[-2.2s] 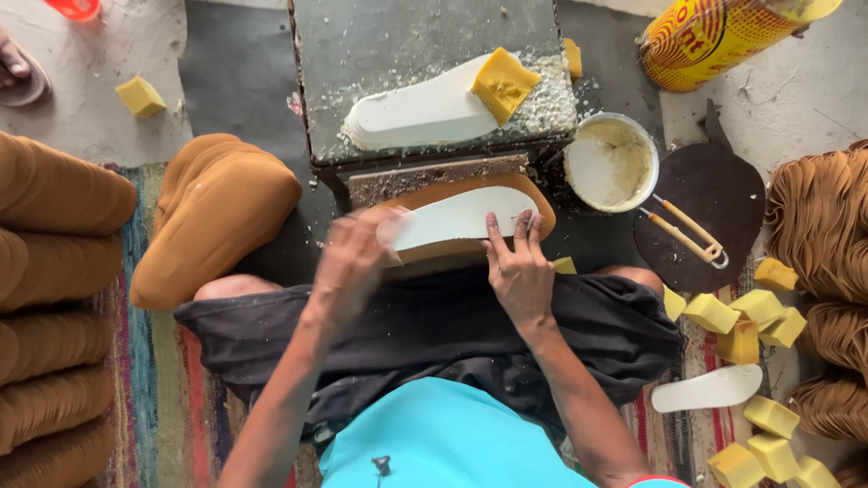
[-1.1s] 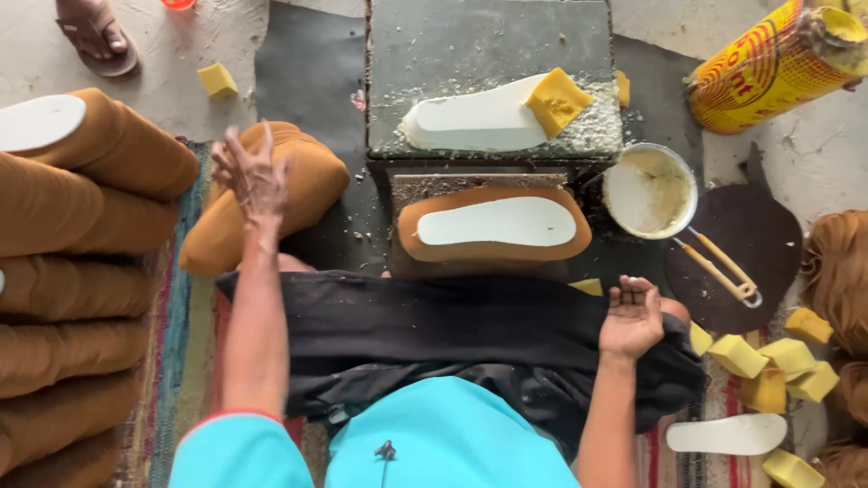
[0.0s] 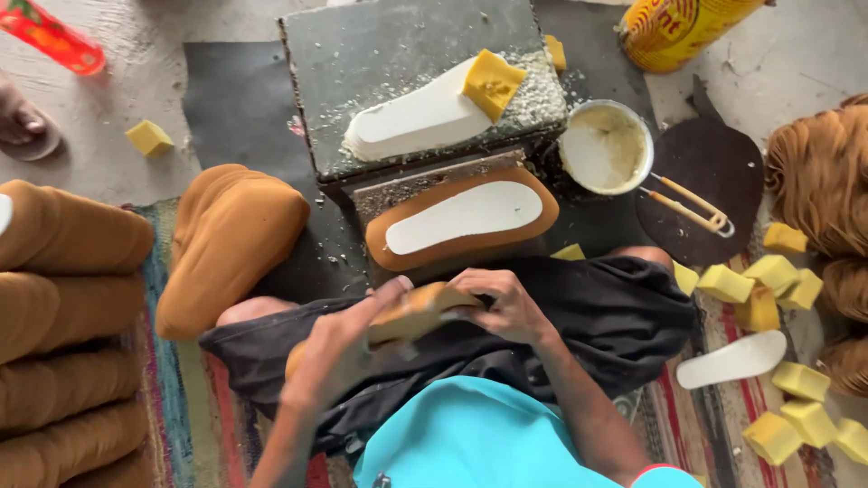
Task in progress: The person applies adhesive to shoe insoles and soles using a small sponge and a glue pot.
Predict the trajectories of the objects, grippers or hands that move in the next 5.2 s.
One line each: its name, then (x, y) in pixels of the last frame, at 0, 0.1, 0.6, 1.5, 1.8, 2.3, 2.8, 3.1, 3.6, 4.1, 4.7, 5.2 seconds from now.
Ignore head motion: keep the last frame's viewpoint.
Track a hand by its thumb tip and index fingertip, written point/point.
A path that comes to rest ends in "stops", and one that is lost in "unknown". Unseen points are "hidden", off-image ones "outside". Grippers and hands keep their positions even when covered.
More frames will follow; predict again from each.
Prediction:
yellow glue sponge: (492, 84) (492, 84) (492, 84) (594, 145) (595, 117) (534, 49) (452, 98) (442, 115) (426, 142) (481, 83) stops
white insole: (420, 114) (420, 114) (420, 114) (429, 118) (425, 112) (434, 108) (408, 141) (447, 127) (440, 120) (378, 134) (402, 260) (466, 212)
brown sole-shaped sheet: (400, 317) (427, 306) (462, 220) stops
left hand: (383, 342)/(392, 299) (378, 343)/(388, 298) (379, 252)/(373, 232) (371, 160)/(363, 137) (367, 160)/(364, 143) (360, 161)/(369, 151) (426, 92)/(430, 67) (450, 109)/(488, 62) (368, 170)/(370, 159) (277, 153)/(272, 138) (331, 304)/(324, 296) (382, 236)/(359, 211)
right hand: (455, 314)/(453, 287) (497, 298)/(499, 281) (515, 212)/(524, 202) (597, 155)/(614, 147) (579, 145)/(598, 125) (495, 91)/(494, 81) (462, 120)/(468, 87) (388, 187)/(385, 154) (442, 169)/(430, 134) (485, 116)/(499, 86) (483, 221)/(493, 185) (542, 202)/(553, 188)

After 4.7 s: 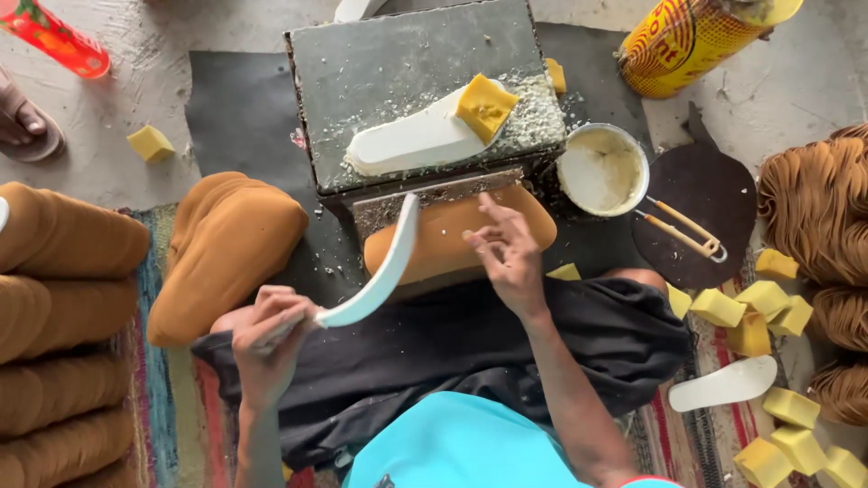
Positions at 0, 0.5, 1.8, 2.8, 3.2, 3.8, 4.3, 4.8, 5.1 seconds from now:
yellow glue sponge: (486, 107) (486, 107) (486, 107) (486, 107) (486, 107) (486, 107) (486, 107) (614, 135) (584, 163)
white insole: (388, 275) (455, 227) (452, 228) (449, 234) (449, 234) hidden hidden hidden hidden
white insole: (419, 137) (419, 137) (419, 137) (419, 137) (419, 137) (419, 137) (419, 137) (421, 110) (423, 113)
brown sole-shaped sheet: (226, 264) (226, 264) (226, 264) (227, 260) (384, 325) (453, 228) (449, 212) stops
left hand: (314, 319)/(307, 310) (369, 248)/(346, 222) (383, 253)/(363, 232) (239, 236)/(244, 228) (370, 333)/(378, 289) (372, 253)/(365, 236) (344, 192)/(334, 174) (364, 163)/(357, 146) (350, 163)/(353, 144)
right hand: (473, 236)/(485, 200) (534, 217)/(545, 203) (482, 251)/(482, 225) (520, 300)/(528, 287) (453, 285)/(452, 277) (518, 219)/(523, 212) (522, 165)/(547, 155) (604, 158)/(628, 142) (587, 168)/(600, 152)

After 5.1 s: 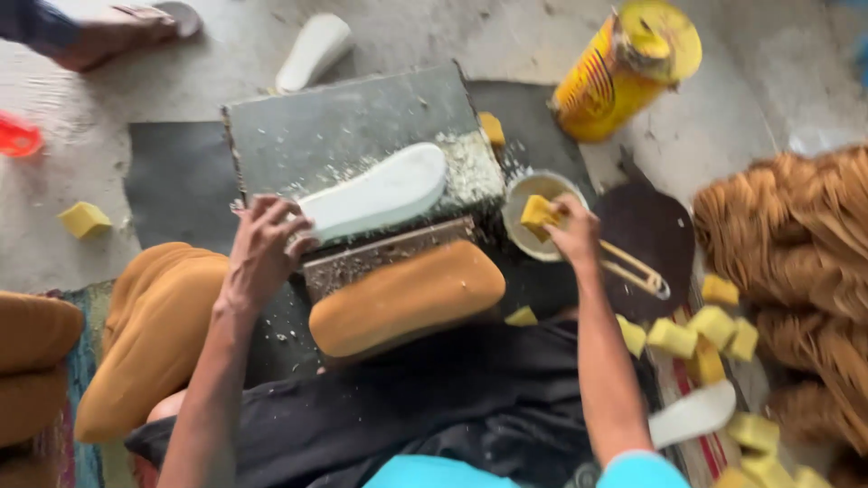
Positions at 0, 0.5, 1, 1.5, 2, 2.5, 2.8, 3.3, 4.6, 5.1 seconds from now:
yellow glue sponge: (540, 216) (402, 159) (452, 135) (330, 252) (439, 187) (430, 187) (422, 179) stops
white insole: (374, 194) (361, 190) (369, 197) (396, 183) (378, 191) (310, 271) (353, 332) (410, 300) (417, 297) (405, 296)
left hand: (308, 238)/(310, 220) (302, 233)/(318, 221) (307, 237)/(311, 228) (410, 147)/(440, 120) (317, 233)/(321, 222) (201, 294)/(201, 277) (260, 374)/(261, 364) (335, 328)/(307, 301) (335, 326)/(350, 289) (160, 299)/(141, 294)
right hand: (545, 217)/(554, 202) (413, 186)/(407, 178) (441, 153)/(442, 134) (341, 278)/(332, 239) (445, 209)/(435, 183) (427, 222)/(431, 184) (443, 309)/(442, 288) (478, 278)/(488, 256) (450, 321)/(449, 289) (469, 332)/(471, 326)

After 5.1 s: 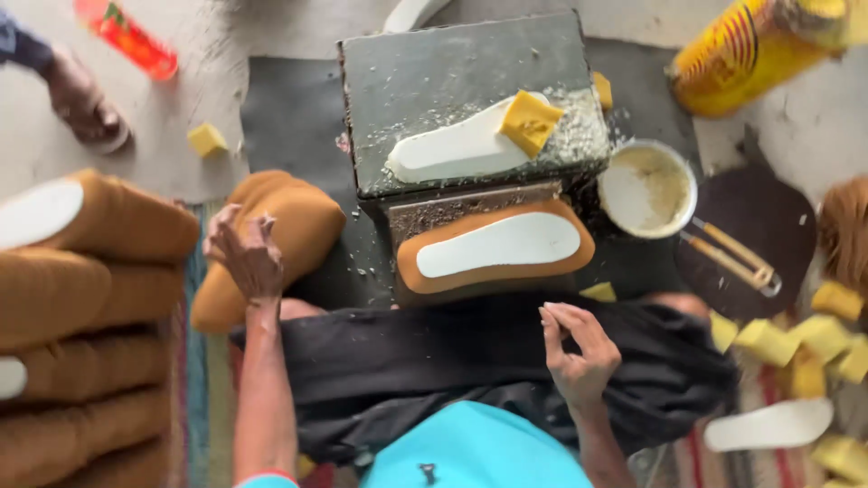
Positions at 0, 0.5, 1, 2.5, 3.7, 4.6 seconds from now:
yellow glue sponge: (530, 122) (530, 122) (530, 122) (648, 198) (479, 133) (532, 182)
white insole: (460, 144) (460, 144) (460, 144) (489, 156) (500, 145) (482, 163)
brown sole-shaped sheet: (275, 247) (334, 304) (521, 263) (515, 258) stops
left hand: (271, 221)/(257, 214) (341, 283)/(343, 271) (420, 297)/(423, 269) (445, 190)/(440, 128) (416, 191)/(431, 184) (438, 171)/(454, 147)
right hand: (549, 308)/(552, 302) (440, 326)/(468, 267) (577, 278)/(581, 271) (648, 217)/(652, 203) (544, 116)/(551, 119) (511, 213)/(522, 175)

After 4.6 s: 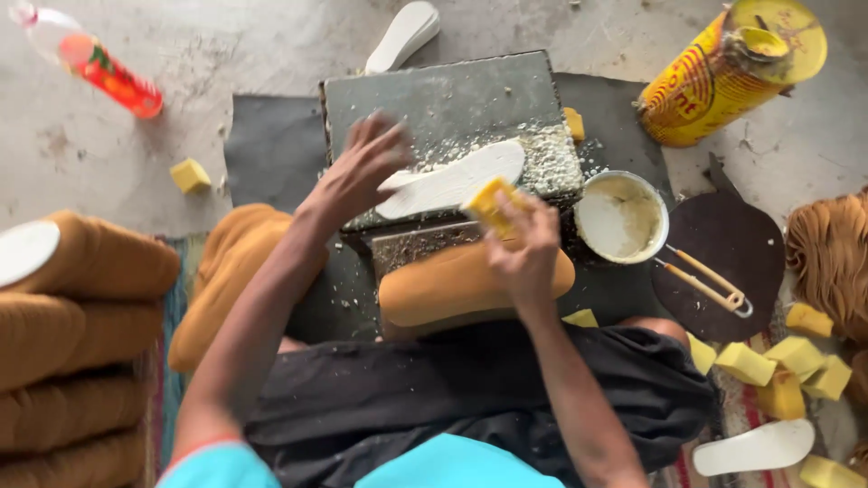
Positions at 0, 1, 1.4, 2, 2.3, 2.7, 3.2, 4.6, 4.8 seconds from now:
yellow glue sponge: (495, 207) (512, 170) stops
white insole: (450, 182) (396, 244) (433, 299) (469, 277) (470, 274) (473, 274) (476, 277) (457, 324) (457, 324)
brown sole-shaped sheet: (231, 287) (231, 287) (231, 287) (231, 287) (231, 287) (231, 287) (231, 287) (391, 369) (427, 355)
left hand: (407, 192)/(421, 167) (296, 261)/(293, 245) (344, 310)/(344, 301) (394, 290)/(370, 262) (399, 289)/(376, 262) (401, 288)/(380, 263) (421, 312)/(439, 275) (373, 359)/(398, 356) (367, 386)/(380, 335)
right hand: (482, 231)/(489, 194) (490, 218)/(494, 187) (517, 298)/(523, 279) (538, 265)/(556, 247) (537, 272)/(542, 265) (495, 300)/(502, 269) (499, 302)/(504, 272) (475, 363)/(502, 326) (488, 342)/(488, 324)

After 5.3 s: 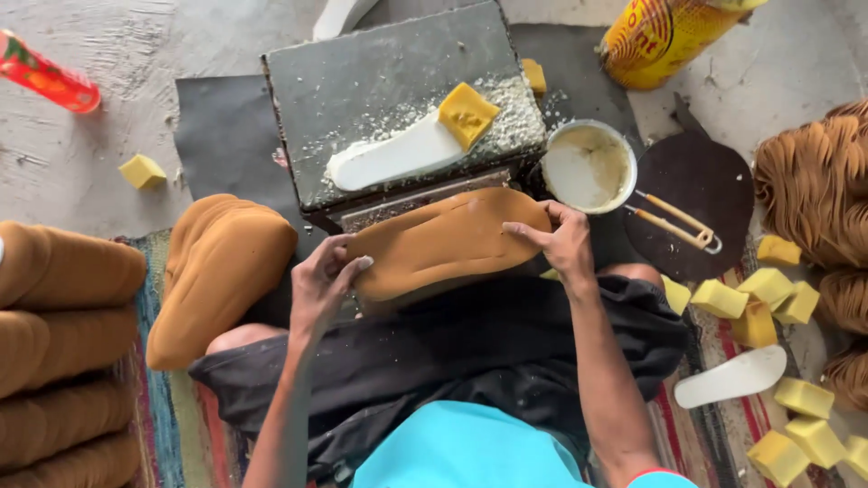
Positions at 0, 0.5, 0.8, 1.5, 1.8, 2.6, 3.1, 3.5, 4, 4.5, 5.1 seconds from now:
yellow glue sponge: (467, 115) (467, 115) (467, 115) (467, 115) (467, 115) (467, 115) (480, 86) (331, 114) (443, 86) (541, 86) (594, 155)
white insole: (401, 153) (401, 153) (401, 153) (401, 145) (405, 143) (406, 147) (401, 140) (388, 141) (395, 143) (404, 137) (417, 137)
left hand: (366, 256)/(355, 237) (364, 262)/(354, 242) (353, 253)/(344, 239) (358, 183)/(342, 158) (355, 175)/(349, 162) (349, 175)/(347, 168) (332, 186)/(353, 176) stops
right hand: (510, 219)/(525, 208) (508, 215)/(524, 204) (497, 276)/(493, 279) (448, 365)/(439, 362) (445, 364)/(437, 357) (453, 304)/(465, 304) (485, 103)/(484, 67) (367, 121)/(328, 121) (460, 120)/(443, 81) (537, 106)/(538, 85) (595, 167)/(588, 155)

